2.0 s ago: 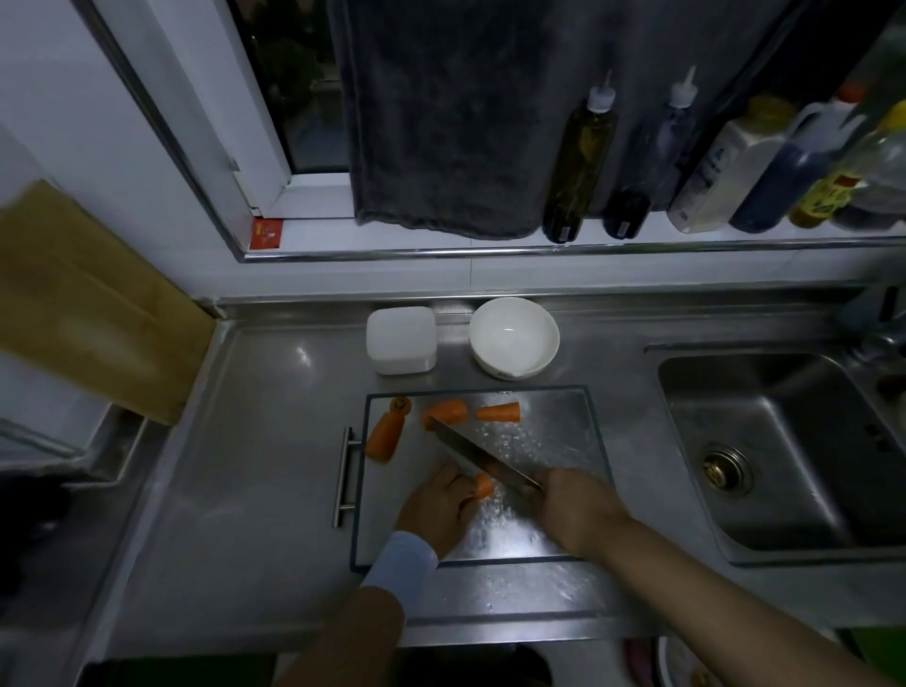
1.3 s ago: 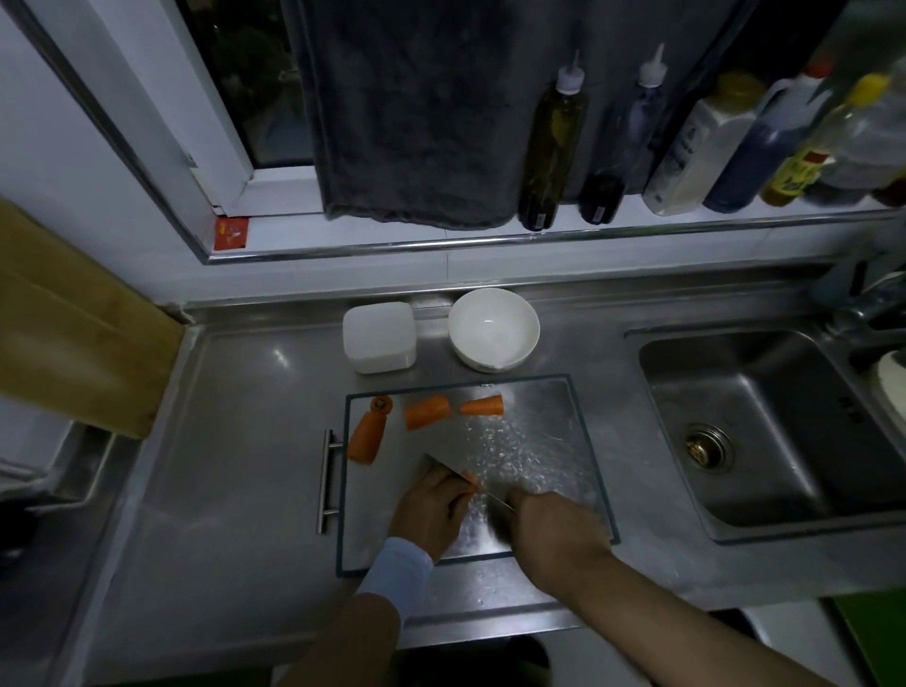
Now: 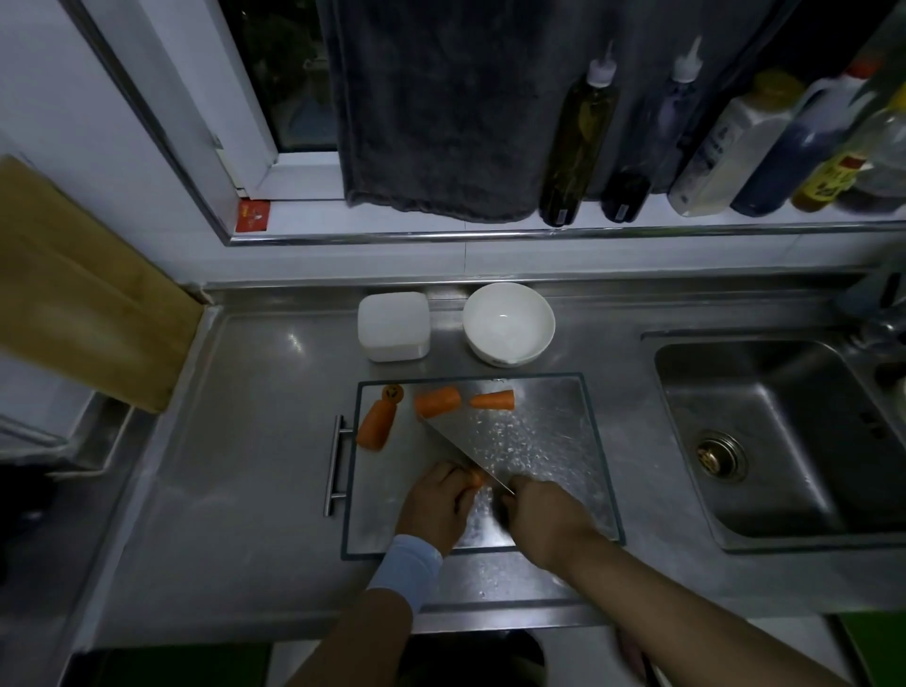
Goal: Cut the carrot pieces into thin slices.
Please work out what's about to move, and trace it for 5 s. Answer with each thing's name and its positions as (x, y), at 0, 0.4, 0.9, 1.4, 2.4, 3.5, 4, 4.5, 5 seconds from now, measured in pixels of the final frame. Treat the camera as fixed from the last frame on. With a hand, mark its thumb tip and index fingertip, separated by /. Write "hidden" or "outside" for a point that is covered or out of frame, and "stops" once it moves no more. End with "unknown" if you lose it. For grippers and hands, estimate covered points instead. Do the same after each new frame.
kitchen knife: (478, 466) (476, 477) (471, 464) (467, 464) (461, 465) (457, 473) (445, 463) (453, 481) (444, 471)
small carrot piece: (476, 482) (477, 479) (470, 486) (469, 487) (466, 487) (465, 489) (461, 489) stops
left hand: (471, 494)/(478, 484) (472, 488)/(480, 478) (467, 495)/(471, 490) (464, 491)/(472, 483) (462, 495)/(466, 491) (459, 498)/(463, 496) (450, 500)/(463, 495) (450, 502)/(454, 502) (450, 504)/(460, 503)
right hand: (505, 497)/(506, 503) (521, 518)/(510, 511) (494, 504)/(492, 502) (490, 501)/(492, 508) (483, 500)/(483, 500) (481, 518)/(481, 520) (462, 497)/(462, 480) (486, 522)/(483, 523) (465, 509)/(467, 504)

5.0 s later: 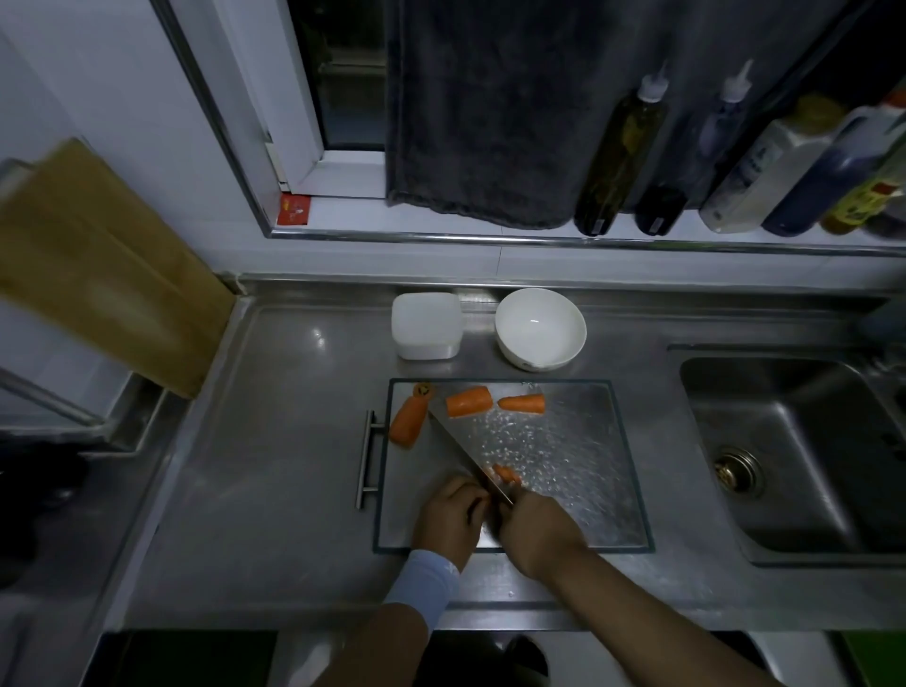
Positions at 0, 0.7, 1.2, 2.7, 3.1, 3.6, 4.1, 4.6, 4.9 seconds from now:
kitchen knife: (477, 469) (482, 479) (477, 472) (469, 469) (476, 477) (476, 486) (480, 467) (562, 433) (587, 413)
small carrot piece: (487, 492) (485, 497) (482, 495) (475, 498) (476, 497) (485, 476) (506, 475) (537, 464) (573, 462)
left hand: (482, 502)/(491, 501) (477, 504)/(483, 505) (478, 505)/(482, 507) (470, 509)/(479, 507) (469, 507)/(475, 502) (465, 512)/(471, 512) (469, 497)/(473, 485) (529, 460)/(526, 465) (552, 428)/(549, 433)
right hand: (500, 507)/(499, 503) (510, 523)/(514, 538) (501, 516)/(506, 524) (490, 509)/(491, 515) (501, 515)/(500, 521) (505, 528)/(505, 530) (509, 500)/(506, 513) (586, 465)/(585, 484) (609, 448)/(608, 467)

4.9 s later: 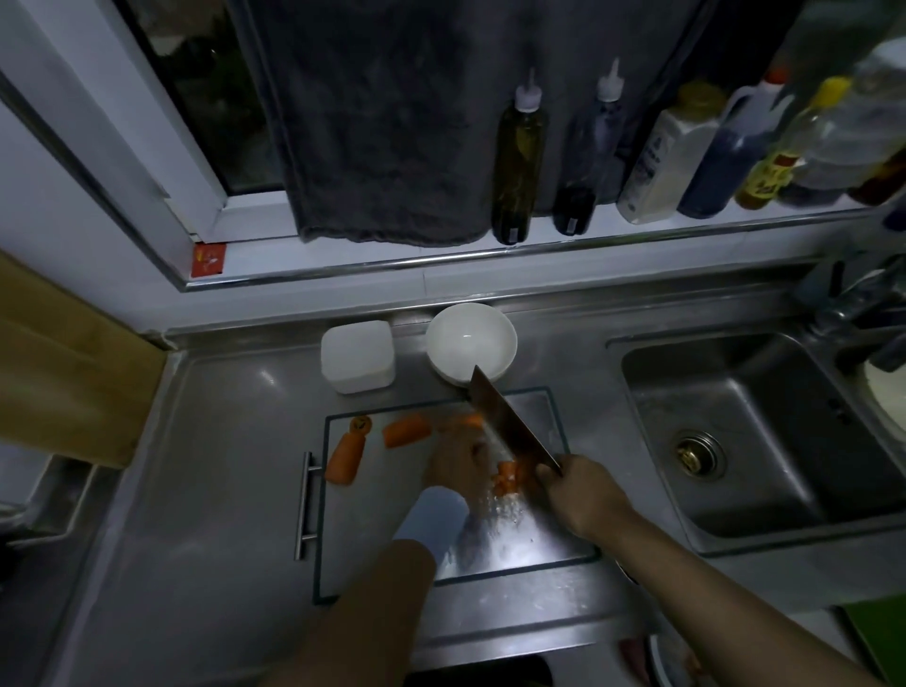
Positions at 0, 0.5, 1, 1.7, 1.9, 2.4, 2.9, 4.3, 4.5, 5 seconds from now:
kitchen knife: (514, 429) (508, 432) (440, 489) (432, 509) (429, 507) (418, 494) (420, 503) (411, 500) stops
thin tapered carrot piece: (466, 422) (464, 452) (420, 513) (418, 514) (419, 514) (418, 516) (417, 515) (414, 514) (412, 518) (411, 522)
left hand: (485, 447)/(484, 452) (461, 449)/(459, 438) (421, 523)/(422, 506) (420, 520)/(429, 500) (421, 520)/(428, 503) (419, 519)/(427, 506) (418, 526)/(424, 508) (414, 530)/(419, 525) stops
right hand: (537, 462)/(540, 481) (530, 464)/(531, 481) (473, 515)/(487, 541) (453, 531)/(461, 537) (460, 535)/(465, 540) (448, 528)/(449, 529) (450, 529)/(456, 539) (439, 534)/(447, 548) (442, 543)/(454, 558) (440, 546)/(446, 544)

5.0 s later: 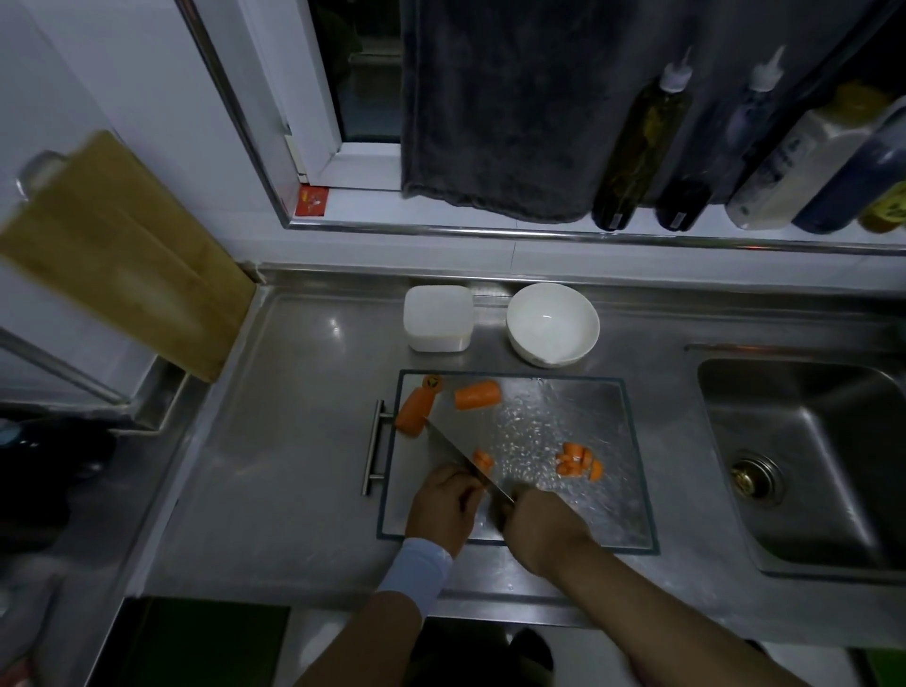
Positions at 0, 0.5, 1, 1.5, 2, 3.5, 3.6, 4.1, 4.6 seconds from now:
kitchen knife: (476, 467) (473, 464) (474, 477) (464, 466) (470, 482) (461, 482) (457, 480) (475, 465) (561, 422)
thin tapered carrot piece: (477, 482) (476, 482) (473, 485) (473, 485) (469, 491) (470, 479) (470, 480) (485, 452) (522, 448)
left hand: (475, 495)/(481, 491) (474, 494)/(482, 488) (470, 496)/(477, 495) (470, 499)/(476, 499) (462, 499)/(469, 502) (458, 503)/(463, 506) (458, 506)/(462, 506) (462, 488)/(461, 482) (521, 450)/(518, 438)
right hand: (503, 509)/(506, 510) (500, 502)/(504, 514) (509, 523)/(510, 523) (496, 504)/(498, 506) (501, 516)/(505, 524) (495, 523)/(496, 524) (493, 517)/(491, 515) (502, 498)/(506, 516) (587, 456)/(590, 465)

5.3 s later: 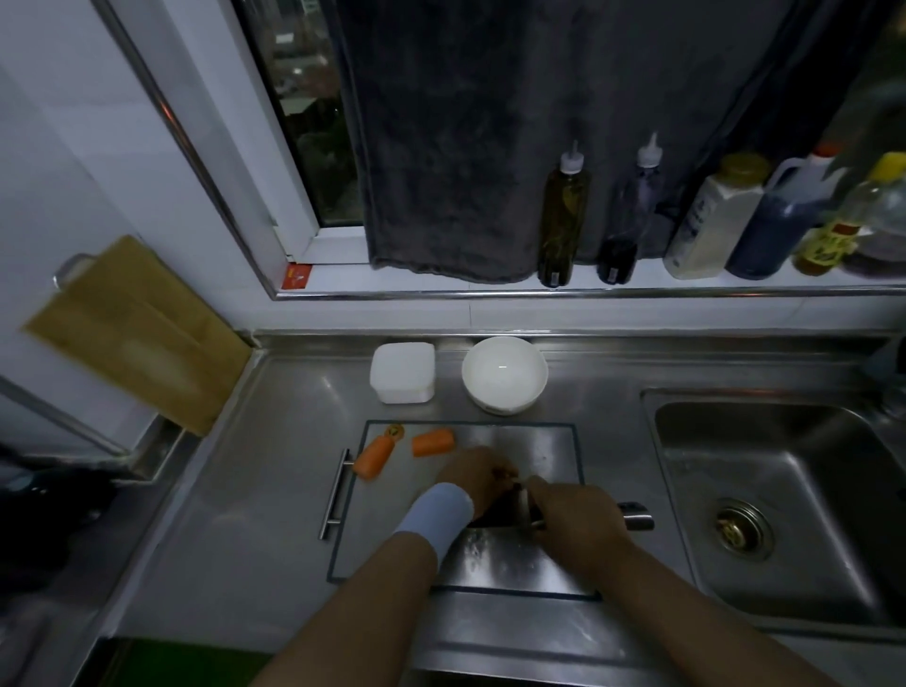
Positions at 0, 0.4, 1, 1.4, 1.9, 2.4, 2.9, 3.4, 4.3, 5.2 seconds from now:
kitchen knife: (512, 520) (512, 503) (541, 451) (541, 442) (531, 435) (502, 427) (438, 482) (434, 502) (436, 496) (438, 506)
small carrot piece: (521, 505) (521, 505) (527, 504) (518, 492) (507, 477) (496, 463) stops
thin tapered carrot piece: (504, 473) (492, 489) (503, 494) (499, 485) (493, 473) (488, 462) stops
thick carrot chunk: (433, 442) (433, 442) (433, 442) (433, 442) (433, 442) (438, 446) (425, 508) (430, 510) (434, 515) (426, 513)
left hand: (511, 478)/(511, 469) (396, 456)/(413, 438) (501, 477)/(497, 456) (518, 508)/(531, 495) (521, 497)/(526, 476) (438, 451)/(446, 435) (423, 522)/(423, 497) (421, 537)/(431, 500) (418, 529)/(429, 497) (415, 522)/(426, 505)
right hand: (533, 516)/(528, 496) (553, 520)/(556, 508) (570, 485)/(577, 497) (566, 478)/(576, 492) (553, 471)/(563, 485) (525, 465)/(526, 469) (459, 509)/(465, 511) (453, 525)/(458, 519) (464, 533)/(468, 533) (458, 554)/(464, 555)

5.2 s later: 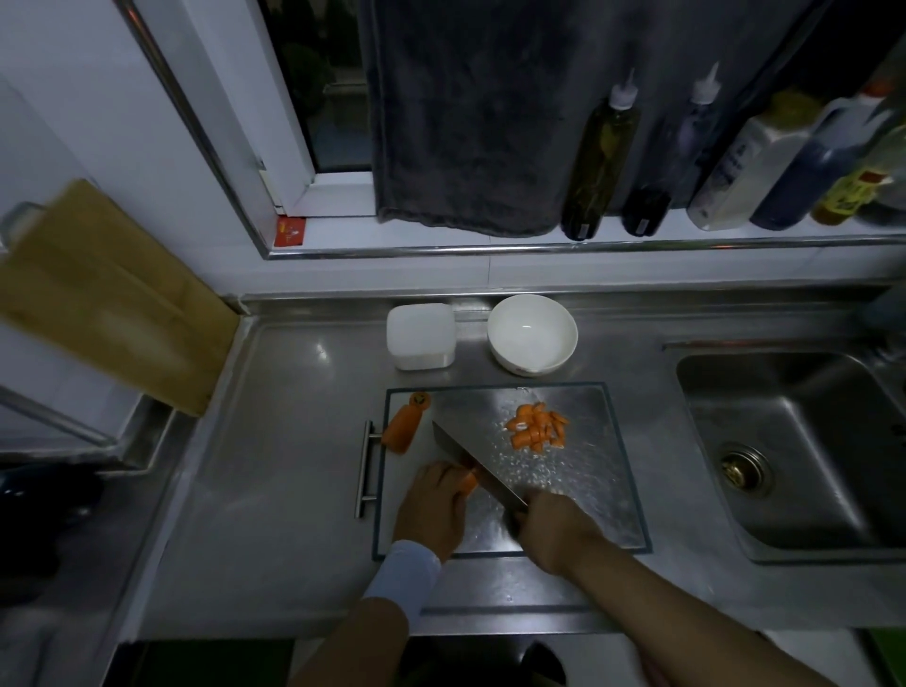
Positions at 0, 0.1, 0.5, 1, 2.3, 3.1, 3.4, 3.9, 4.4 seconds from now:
kitchen knife: (483, 475) (483, 473) (473, 472) (469, 464) (467, 468) (458, 467) (498, 458) (483, 458) (481, 455)
left hand: (463, 492)/(471, 475) (464, 487)/(470, 472) (464, 489)/(468, 472) (462, 490)/(467, 475) (457, 496)/(462, 490) (456, 499)/(462, 486) (469, 493)/(481, 490) (482, 477)/(484, 474) (478, 484)/(481, 481)
right hand: (511, 520)/(514, 520) (514, 522)/(514, 522) (513, 521)/(514, 515) (506, 504)/(512, 507) (513, 507)/(512, 509) (481, 510)/(485, 511) (517, 502)/(525, 504) (501, 490)/(506, 493) (514, 495)/(515, 493)

